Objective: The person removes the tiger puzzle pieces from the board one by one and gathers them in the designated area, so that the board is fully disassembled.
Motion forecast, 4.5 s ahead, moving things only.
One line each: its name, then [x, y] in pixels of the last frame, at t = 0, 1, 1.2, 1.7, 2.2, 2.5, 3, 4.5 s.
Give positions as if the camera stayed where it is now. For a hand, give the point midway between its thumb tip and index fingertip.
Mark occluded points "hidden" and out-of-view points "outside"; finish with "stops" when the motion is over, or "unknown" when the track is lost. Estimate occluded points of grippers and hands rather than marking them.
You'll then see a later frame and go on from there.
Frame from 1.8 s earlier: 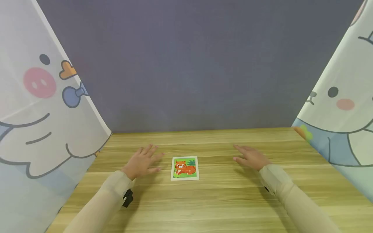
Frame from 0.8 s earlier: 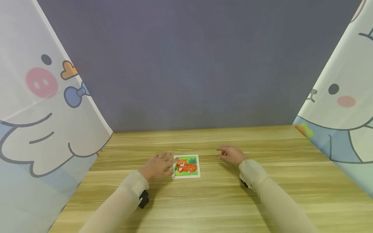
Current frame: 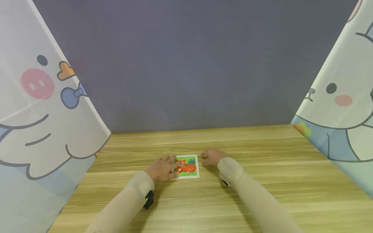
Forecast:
left hand: [179, 171] [179, 173] [179, 173] [181, 177] [181, 179] stops
right hand: [201, 162] [192, 163] [192, 164] [193, 166] [195, 169] stops

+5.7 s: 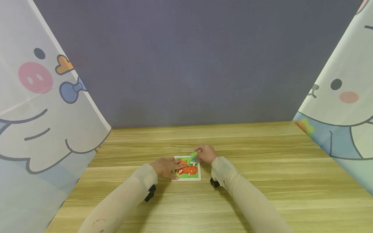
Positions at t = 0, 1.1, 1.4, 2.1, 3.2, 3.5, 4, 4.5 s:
green and teal leaf puzzle piece: [194, 157] [214, 152] [218, 151] [227, 152] [229, 153] [228, 154] hidden hidden
right hand: [195, 157] [217, 151] [223, 151] [232, 150] [235, 153] [234, 153] [221, 156] [210, 160]

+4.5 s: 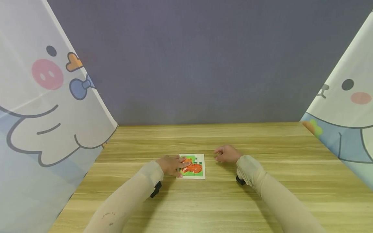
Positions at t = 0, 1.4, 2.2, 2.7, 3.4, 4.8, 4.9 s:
left hand: [185, 174] [185, 175] [185, 175] [185, 174] [185, 174] [190, 168] [190, 169]
right hand: [215, 159] [200, 169] [201, 170] [200, 168] stops

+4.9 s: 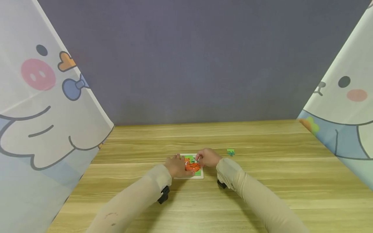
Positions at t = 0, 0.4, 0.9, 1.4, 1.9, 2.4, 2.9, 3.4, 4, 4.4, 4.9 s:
orange tiger back puzzle piece: [196, 165] [196, 165] [196, 165] [196, 164] [196, 164] [203, 180] [203, 180] [200, 181] [197, 179] [202, 173] [218, 165]
right hand: [198, 165] [199, 164] [199, 166] [199, 165] [199, 165] [203, 160] [205, 179] [203, 186] [200, 183] [206, 178] [220, 169]

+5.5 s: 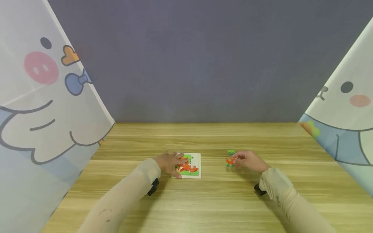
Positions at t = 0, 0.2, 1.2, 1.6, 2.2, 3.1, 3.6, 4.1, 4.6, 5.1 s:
right hand: [233, 163] [237, 165] [239, 163] [240, 162] [241, 164] [240, 164] [222, 161] [205, 165] [198, 171] [194, 175]

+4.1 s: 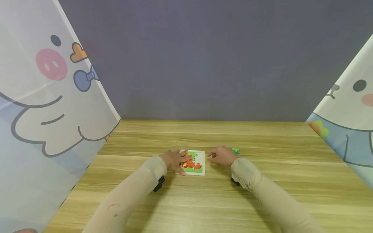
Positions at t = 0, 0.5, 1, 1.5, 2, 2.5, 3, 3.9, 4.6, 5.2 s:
orange and green corner puzzle piece: [199, 169] [199, 169] [199, 169] [198, 168] [198, 168] [201, 168] [215, 168] [234, 170] [241, 173] [243, 176]
right hand: [209, 163] [202, 168] [198, 172] [198, 172] [199, 168] [202, 168] [216, 168] [233, 169] [245, 171] [245, 174]

